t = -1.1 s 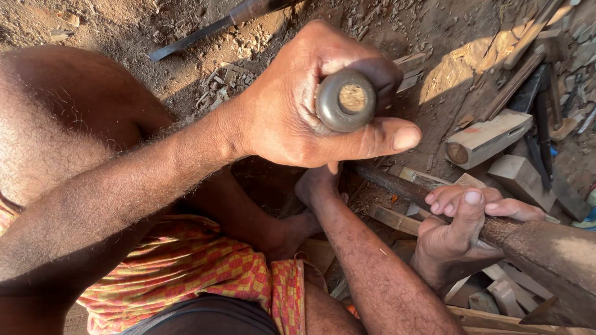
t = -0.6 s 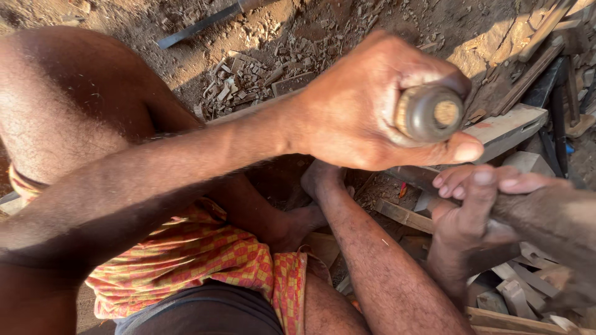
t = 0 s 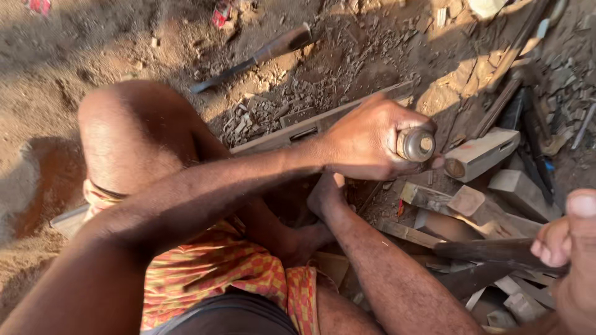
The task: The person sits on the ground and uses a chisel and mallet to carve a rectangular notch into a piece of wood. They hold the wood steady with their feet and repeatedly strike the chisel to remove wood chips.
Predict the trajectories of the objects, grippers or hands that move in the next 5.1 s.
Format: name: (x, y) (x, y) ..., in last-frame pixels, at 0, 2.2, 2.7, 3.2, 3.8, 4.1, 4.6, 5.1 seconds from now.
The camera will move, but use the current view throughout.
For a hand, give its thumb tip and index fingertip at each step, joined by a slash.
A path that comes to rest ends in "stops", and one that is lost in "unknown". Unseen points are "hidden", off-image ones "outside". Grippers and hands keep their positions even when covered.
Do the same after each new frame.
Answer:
wide chisel with orange neck: (414, 144) hidden hidden (268, 52) (265, 86) stops
narrow chisel with wooden handle: (255, 59) (255, 59) (255, 59) (255, 59) (255, 59) (299, 41) (326, 46) (384, 56)
adze-like mallet with iron head: (531, 253) hidden hidden hidden (454, 209) (455, 203) (458, 217) (464, 221)

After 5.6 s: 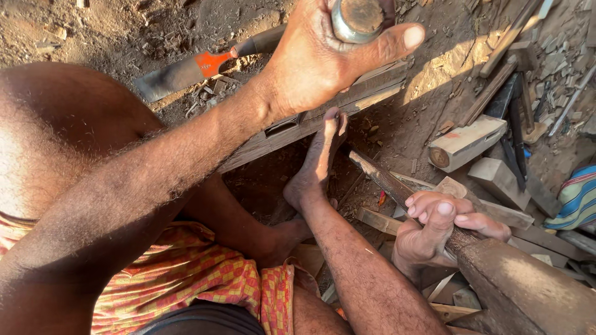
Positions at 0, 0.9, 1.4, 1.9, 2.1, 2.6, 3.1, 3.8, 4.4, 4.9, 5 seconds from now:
narrow chisel with wooden handle: (357, 20) (346, 156) (333, 180) (391, 90) (331, 111) (220, 108) (210, 75) (366, 48) (362, 154) (348, 164) (200, 236)
adze-like mallet with iron head: (461, 242) (411, 190) (393, 213) (451, 230) (451, 238) (439, 233) (451, 240) (451, 245) (484, 225) (449, 187) (465, 225)
left hand: (408, 45)/(383, 37) (344, 172)/(358, 149) (367, 173)/(384, 156) (384, 111)/(386, 111) (318, 105)/(311, 104) (267, 106)/(263, 108) (282, 117)/(268, 106) (394, 90)/(358, 81) (378, 166)/(345, 149) (338, 194)/(350, 168) (287, 230)/(285, 206)
right hand: (357, 137)/(361, 120) (316, 149)/(317, 139) (319, 146)/(324, 134) (433, 190)/(451, 205) (438, 193)/(456, 211) (427, 190)/(448, 207) (445, 198)/(462, 215) (445, 206)/(462, 223) (467, 192)/(481, 201) (395, 186)/(405, 177) (419, 186)/(434, 187)

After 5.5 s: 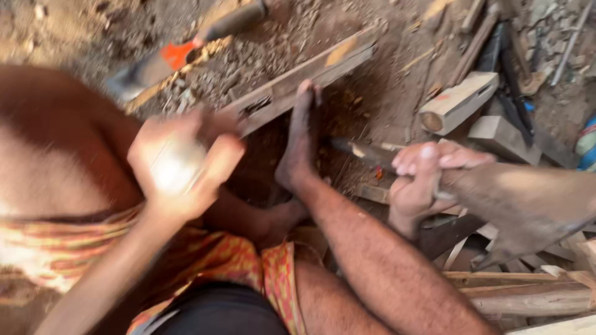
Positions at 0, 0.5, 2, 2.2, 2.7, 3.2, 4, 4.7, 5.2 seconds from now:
narrow chisel with wooden handle: (182, 160) (315, 77) (209, 173) (215, 179) (280, 142) (198, 90) (228, 76) outside (321, 15)
adze-like mallet with iron head: (461, 181) (453, 187) (425, 176) (433, 175) (425, 175) (425, 195) (420, 195) (421, 195) (431, 199)
left hand: (248, 137)/(231, 133) (349, 131)/(326, 94) (264, 211)/(246, 192) (248, 204)/(226, 195) (310, 175)/(297, 116) (260, 108)/(260, 106) (251, 82)/(243, 84) (256, 25)/outside (358, 58)/(343, 36)
right hand: (427, 148)/(454, 157) (429, 152)/(454, 162) (268, 151)/(314, 91) (274, 126)/(325, 85) (277, 140)/(300, 116) (393, 168)/(419, 172) (386, 169)/(412, 172) (385, 171)/(414, 172) (402, 172)/(429, 176)

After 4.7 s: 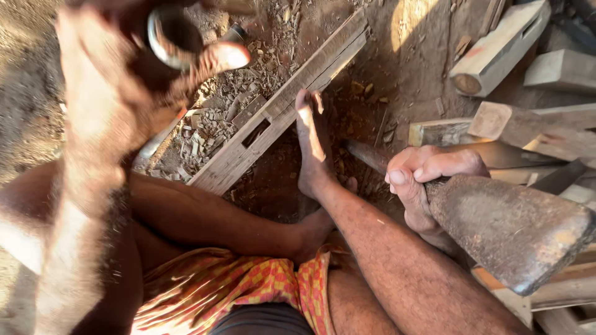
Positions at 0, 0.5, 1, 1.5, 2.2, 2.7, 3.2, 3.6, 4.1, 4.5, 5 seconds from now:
narrow chisel with wooden handle: (175, 39) (252, 35) (340, 99) (345, 117) (356, 34) (297, 20) (310, 50) (358, 94) (358, 120) (375, 94) (397, 61)
adze-like mallet with iron head: (442, 195) (460, 194) (472, 189) (458, 174) (521, 168) (521, 191) (530, 194) (501, 182) (435, 124) (546, 161) (520, 95)
left hand: (203, 62)/outside (304, 71)/(287, 47) (358, 118)/(343, 101) (364, 111)/(369, 90) (381, 29)/(378, 15) (339, 74)/(320, 55) (352, 91)/(326, 84) (385, 126)/(385, 107) (356, 143)/(367, 126) (379, 107)/(387, 88) (382, 71)/(386, 66)
right hand: (394, 173)/(428, 169) (419, 167)/(453, 166) (439, 165)/(473, 163) (400, 157)/(418, 146) (484, 135)/(513, 141) (487, 154)/(517, 160) (504, 159)/(529, 165) (484, 150)/(496, 149) (385, 160)/(400, 156) (509, 120)/(523, 111) (460, 83)/(480, 73)

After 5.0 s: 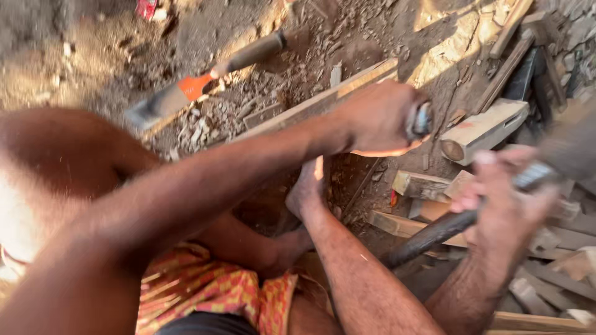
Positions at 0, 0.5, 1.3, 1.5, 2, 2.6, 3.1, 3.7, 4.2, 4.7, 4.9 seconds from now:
narrow chisel with wooden handle: (414, 119) (409, 109) (382, 113) (378, 84) (348, 66) (406, 137) (420, 88) (397, 96) (358, 98) (216, 92) (182, 96)
adze-like mallet with iron head: (517, 186) (518, 211) (497, 198) (488, 198) (509, 202) (515, 211) (476, 193) (463, 159) (496, 203) (494, 231) (498, 226)
left hand: (399, 123)/(403, 119) (418, 125)/(407, 109) (375, 110)/(390, 86) (376, 100)/(380, 85) (406, 113)/(402, 95) (410, 169)/(410, 144) (420, 124)/(428, 94) (393, 114)/(388, 101) (373, 110)/(387, 86) (308, 117)/(306, 99) (274, 114)/(273, 95)
right hand: (471, 160)/(488, 156) (507, 173)/(516, 182) (482, 161)/(491, 170) (476, 164)/(470, 175) (492, 175)/(490, 180) (500, 180)/(516, 180) (433, 169)/(460, 172) (435, 150)/(443, 157) (475, 166)/(496, 168) (485, 202)/(465, 209) (486, 196)/(479, 203)

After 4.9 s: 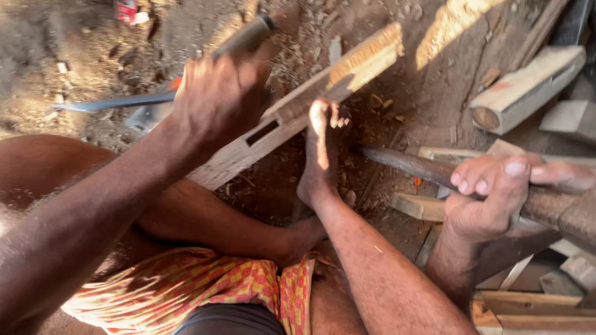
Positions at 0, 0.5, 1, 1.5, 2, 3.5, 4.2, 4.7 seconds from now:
narrow chisel with wooden handle: (172, 96) (364, 87) (430, 84) (447, 79) (415, 87) (353, 173) (421, 73) (408, 78)
adze-like mallet with iron head: (535, 203) (526, 251) (523, 186) (525, 188) (499, 157) (491, 140) (550, 157) (527, 151)
left hand: (269, 101)/(266, 81) (384, 131)/(365, 107) (429, 111)/(427, 90) (416, 98)/(420, 82) (430, 105)/(425, 88) (391, 140)/(383, 132) (410, 99)/(406, 82) (401, 104)/(398, 88)
right hand: (518, 168)/(511, 176) (539, 216)/(508, 213) (562, 193)/(542, 186) (488, 141)/(508, 141) (451, 141)/(476, 140) (437, 134)/(458, 136) (458, 117)/(479, 117) (449, 120)/(470, 115)

